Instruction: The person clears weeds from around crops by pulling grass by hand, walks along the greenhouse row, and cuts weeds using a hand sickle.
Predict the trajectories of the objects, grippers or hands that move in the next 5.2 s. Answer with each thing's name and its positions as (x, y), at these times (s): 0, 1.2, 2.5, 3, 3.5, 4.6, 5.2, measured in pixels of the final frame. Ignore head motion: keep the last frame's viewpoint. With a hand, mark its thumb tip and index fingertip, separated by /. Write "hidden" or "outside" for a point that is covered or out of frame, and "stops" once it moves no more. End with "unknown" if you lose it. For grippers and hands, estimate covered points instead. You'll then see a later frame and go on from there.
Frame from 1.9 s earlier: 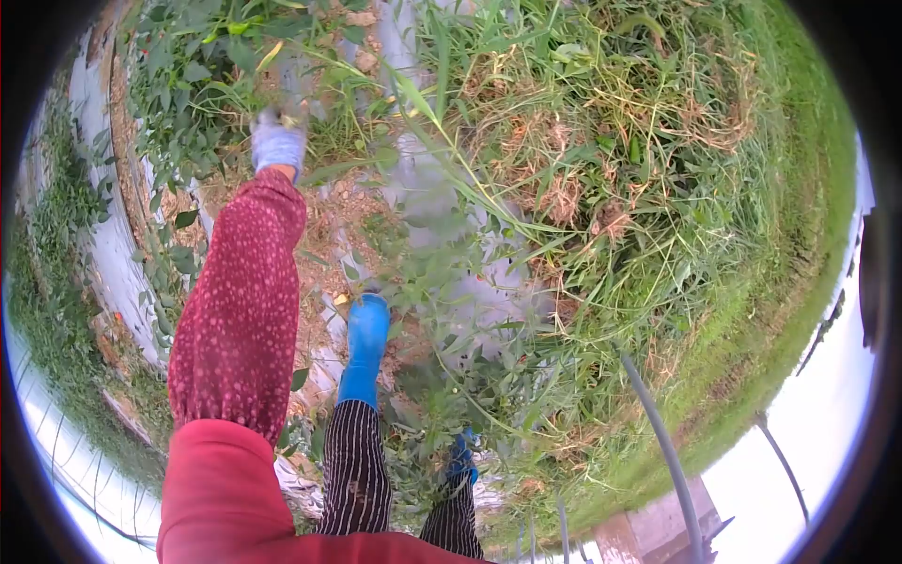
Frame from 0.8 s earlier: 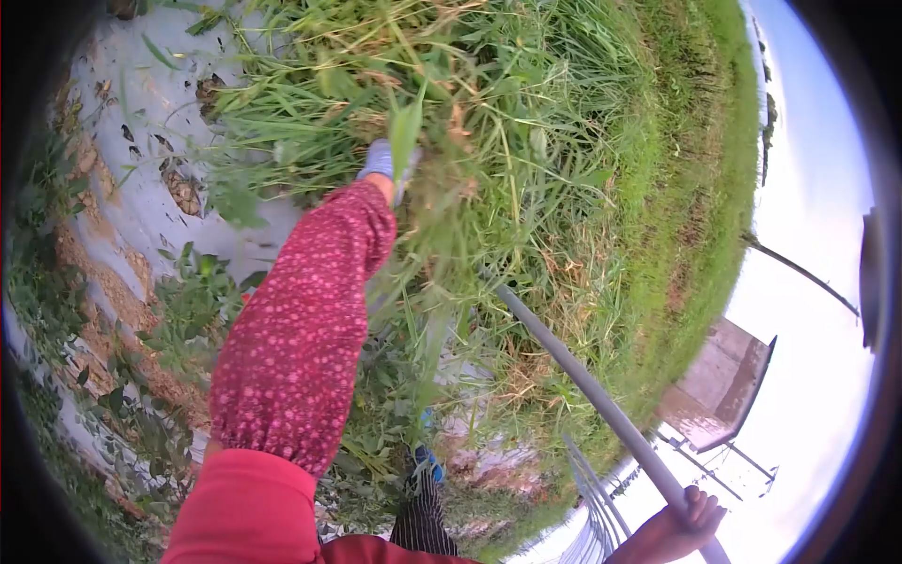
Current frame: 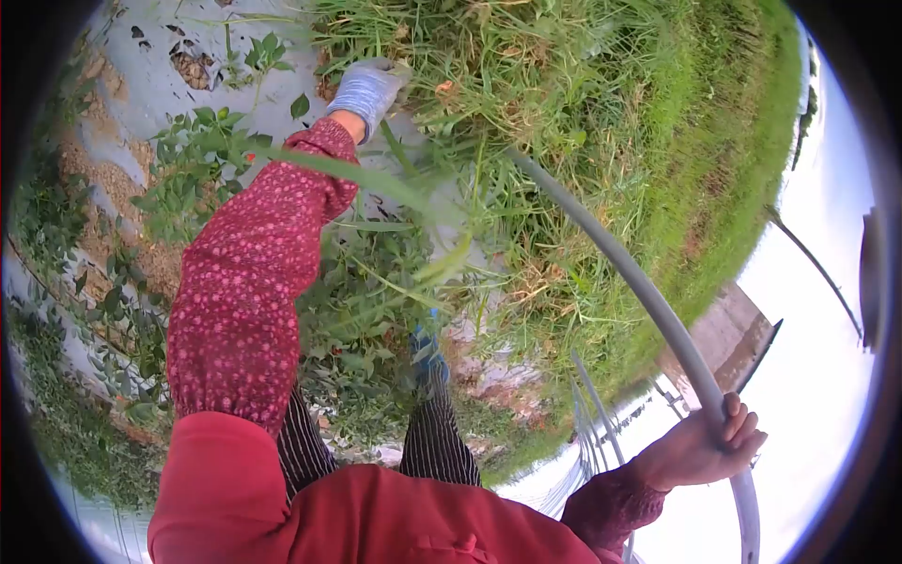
bunch of grass weeds with seed heads: (430, 87) (488, 90) hidden hidden hidden hidden hidden
left hand: (414, 73)/(412, 74) (533, 170)/(530, 160) (202, 385)/(213, 381) (209, 495)/(216, 488) (223, 502)/(225, 499) (179, 517)/(183, 514) (63, 439)/(67, 426)
right hand: (763, 434)/(731, 450) (729, 399)/(738, 410) (750, 433)/(738, 418) (756, 369)/(735, 336) (199, 464)/(211, 433) unknown

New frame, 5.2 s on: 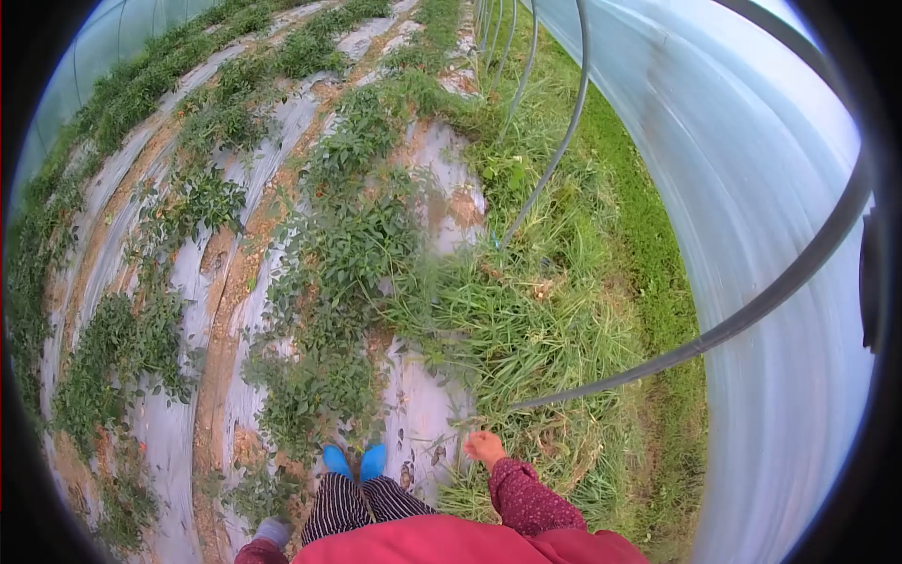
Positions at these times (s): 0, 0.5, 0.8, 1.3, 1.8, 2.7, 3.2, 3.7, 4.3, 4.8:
clump of long green grass: (451, 299) (451, 299) (451, 299) (451, 299) (436, 328) (618, 353) (521, 380) (521, 380) hidden hidden
left hand: (288, 527)/(285, 523) (279, 482)/(278, 481) (287, 487)/(286, 487) (334, 474)/(336, 480) (358, 472)/(358, 472) (339, 460)/(338, 461) (347, 425)/(345, 429) (367, 413)/(366, 416) (357, 498)/(359, 502) (370, 537)/(375, 537)
right hand: (469, 438)/(468, 437) (459, 432)/(465, 428) (464, 390)/(476, 380) (460, 285)/(469, 269) (437, 321)/(436, 307) (639, 370)/(645, 370) (538, 382)/(540, 377) (496, 391)/(498, 394) (429, 384)/(436, 391) (396, 386)/(400, 385)

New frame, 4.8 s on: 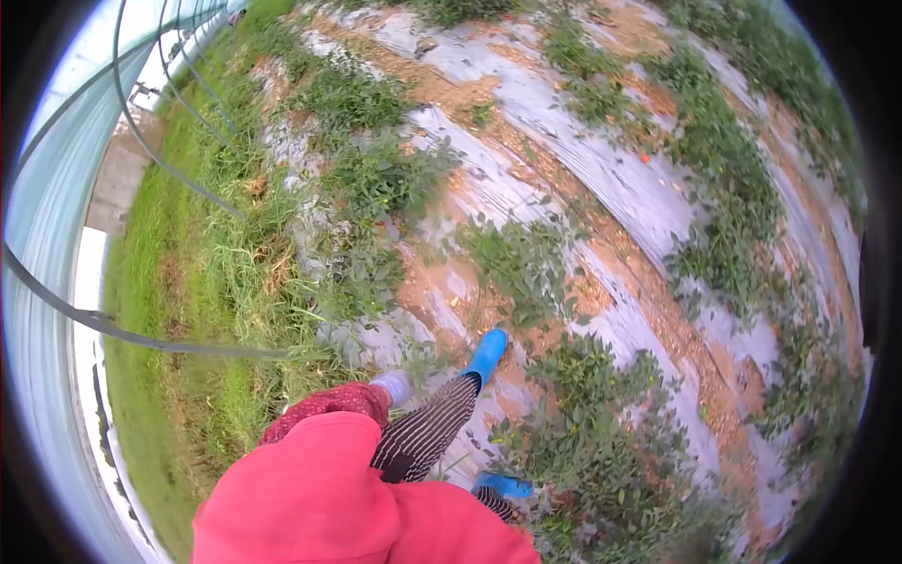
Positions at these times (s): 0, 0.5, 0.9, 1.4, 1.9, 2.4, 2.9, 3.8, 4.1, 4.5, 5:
left hand: (412, 390)/(409, 387) (391, 310)/(392, 311) (418, 268)/(416, 269) (453, 213)/(448, 223) (433, 195)/(430, 206) (395, 46)/(395, 51) (429, 16)/(427, 22) outside outside outside outside
right hand: (511, 525)/(508, 524) (603, 411)/(595, 413) (629, 384)/(630, 378) (715, 228)/(713, 233) (638, 116)/(638, 125) (545, 22)/(547, 30) outside outside outside outside outside

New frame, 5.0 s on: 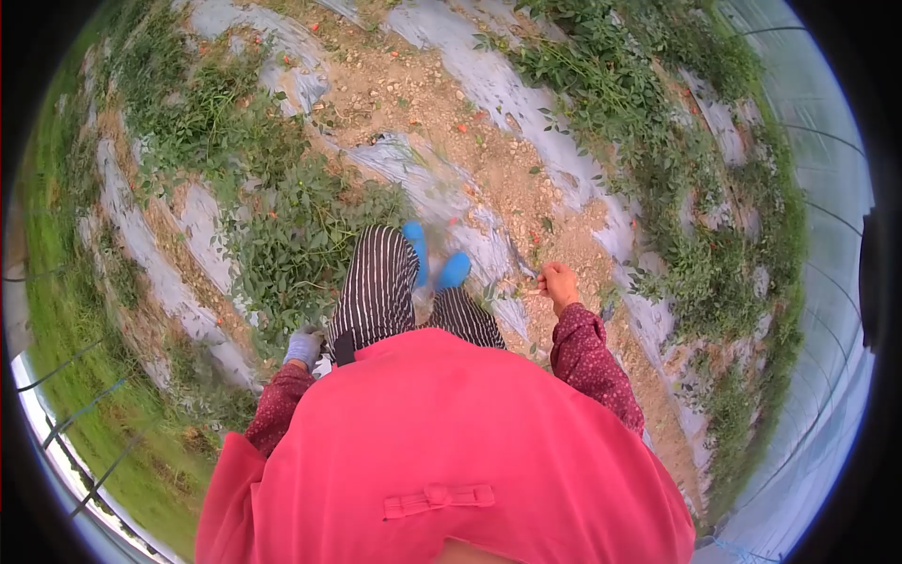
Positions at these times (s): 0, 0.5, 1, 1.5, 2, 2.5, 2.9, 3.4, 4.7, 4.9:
handful of thin green weeds: hidden hidden hidden hidden (221, 112) (221, 112) (227, 107) (242, 110) (244, 83) (231, 77)
left hand: (323, 331)/(326, 331) (280, 164)/(283, 170) (265, 97)/(266, 105) (293, 110)/(296, 120) (195, 82)/(198, 87) (188, 109)/(181, 107) (211, 101)/(211, 103) (228, 99)/(225, 103) (235, 64)/(234, 74) (225, 59)/(226, 67)
right hand: (541, 266)/(538, 270) (484, 116)/(484, 124) (453, 3)/(457, 11) outside outside (284, 16)/(282, 17) (297, 14)/(297, 16) (300, 14)/(299, 16) outside outside

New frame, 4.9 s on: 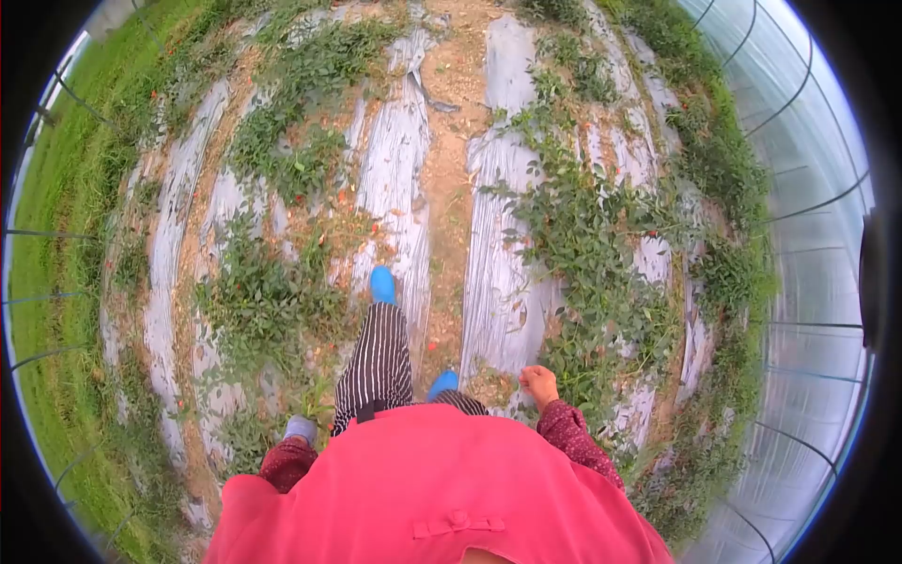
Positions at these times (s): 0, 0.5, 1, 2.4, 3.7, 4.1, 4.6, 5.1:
handful of thin green weeds: (313, 395) (297, 277) (310, 152) (398, 42) outside outside outside outside
left hand: (314, 425)/(310, 425) (284, 292)/(283, 295) (302, 151)/(298, 158) (397, 29)/(394, 33) outside outside outside outside
right hand: (525, 371)/(522, 373) (471, 211)/(469, 220) (498, 159)/(497, 166) outside/(535, 0) outside outside outside outside

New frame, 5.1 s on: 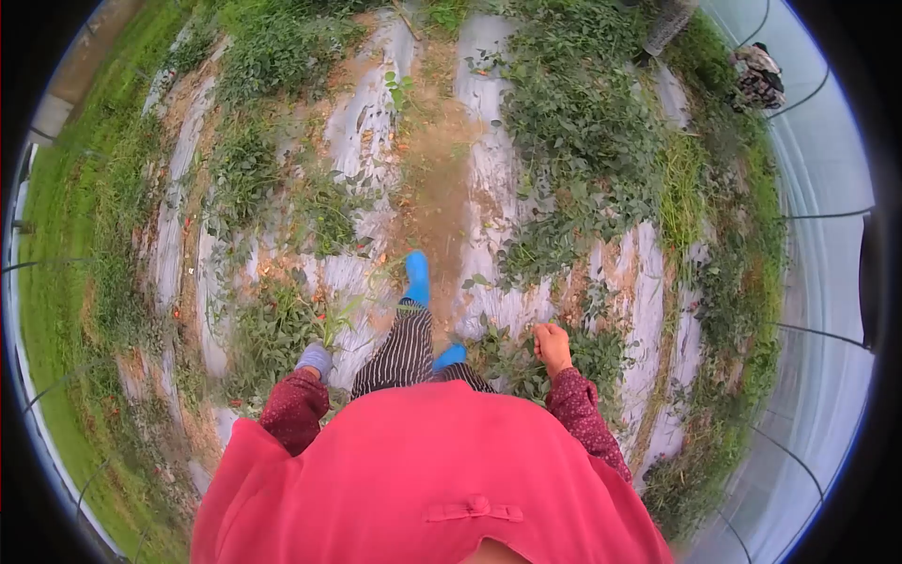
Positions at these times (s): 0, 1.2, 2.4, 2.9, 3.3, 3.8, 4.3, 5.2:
handful of thin green weeds: (335, 321) (417, 101) (415, 116) (434, 124) (450, 111) (416, 144) (439, 151) (406, 118)
left hand: (333, 350)/(326, 347) (398, 103)/(390, 110) (401, 120)/(398, 122) (421, 120)/(419, 120) (439, 106)/(444, 105) (398, 136)/(400, 140) (438, 157)/(438, 162) (396, 113)/(393, 116)
right hand: (538, 328)/(533, 333) (502, 72)/(501, 79) (417, 73)/(417, 75) (423, 66)/(423, 69) (424, 68)/(425, 70) (421, 67)/(422, 70) (432, 78)/(434, 79) (417, 74)/(416, 77)

